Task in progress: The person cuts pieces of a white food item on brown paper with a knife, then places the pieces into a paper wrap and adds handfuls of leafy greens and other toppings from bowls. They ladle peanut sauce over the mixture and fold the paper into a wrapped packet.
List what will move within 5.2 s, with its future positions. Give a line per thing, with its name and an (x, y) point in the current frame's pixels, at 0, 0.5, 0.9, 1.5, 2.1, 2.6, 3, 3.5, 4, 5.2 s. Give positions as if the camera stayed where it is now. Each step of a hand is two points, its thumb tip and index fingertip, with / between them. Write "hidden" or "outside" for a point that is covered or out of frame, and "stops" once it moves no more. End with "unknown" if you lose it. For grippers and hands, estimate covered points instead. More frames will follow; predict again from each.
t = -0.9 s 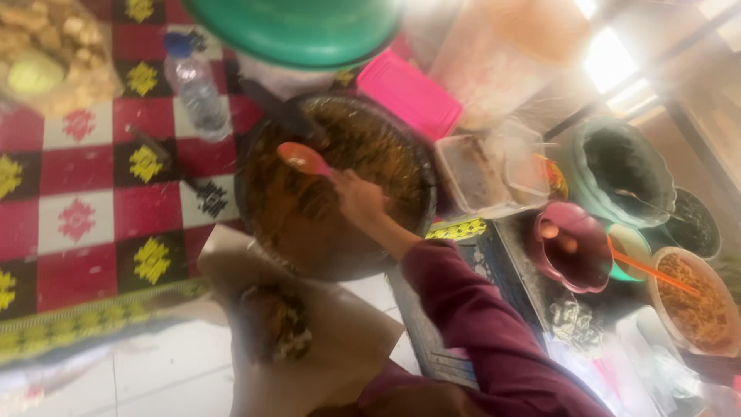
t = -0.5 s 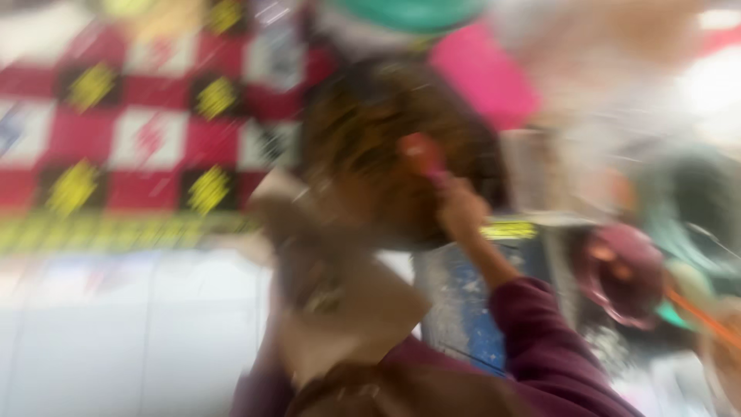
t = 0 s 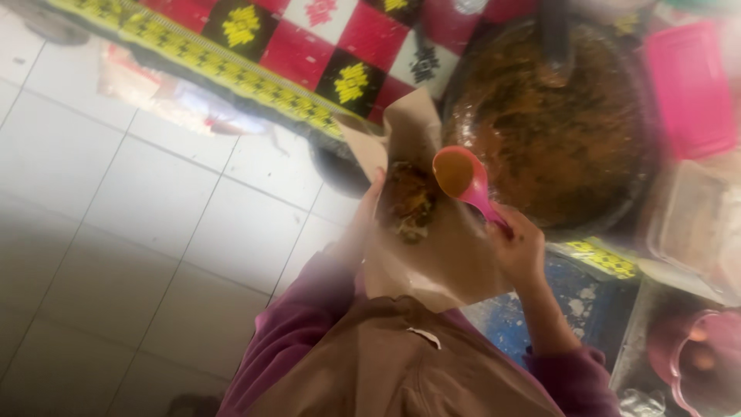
pink plastic ladle: (472, 190) (484, 185) (501, 170) (474, 187) (541, 139) (528, 160) (448, 197) (529, 175) stops
brown paper food wrap: (415, 218) (414, 215) (416, 214) (418, 212) (418, 210) (420, 211) (415, 213) (389, 205) (439, 175) outside
left hand: (377, 170)/(417, 168) (376, 169)/(418, 164) (377, 170)/(416, 174) (378, 167)/(413, 170) (377, 167)/(417, 172) (379, 167)/(416, 169) (379, 167)/(416, 174) (349, 149)/(388, 143) (395, 108)/(428, 106) outside
right hand: (492, 225)/(495, 204) (511, 229)/(510, 207) (519, 200)/(525, 185) (498, 225)/(499, 206) (542, 176)/(547, 159) (530, 200)/(532, 184) (484, 234)/(487, 221) (469, 188)/(459, 180) (470, 132)/(470, 142) outside

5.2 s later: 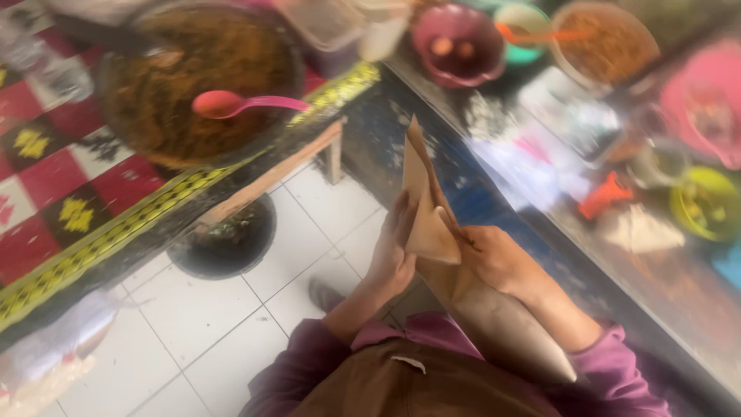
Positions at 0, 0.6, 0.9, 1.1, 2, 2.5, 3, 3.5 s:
brown paper food wrap: (446, 249) (455, 220) (441, 195) (445, 185) (487, 191) (497, 213) (578, 129) (611, 148)
left hand: (419, 243)/(411, 201) (431, 178)/(455, 182) (437, 157)/(452, 162) (461, 160)/(475, 170) (469, 173)/(474, 148) (469, 195)/(477, 180) (489, 155)/(494, 144) (549, 154)/(554, 141)
right hand: (458, 243)/(449, 239) (476, 231)/(465, 227) (461, 212)/(458, 212) (462, 215)/(458, 205) (495, 203)/(483, 190) (486, 167)/(465, 154) (574, 195)/(606, 156) (591, 197)/(625, 180)

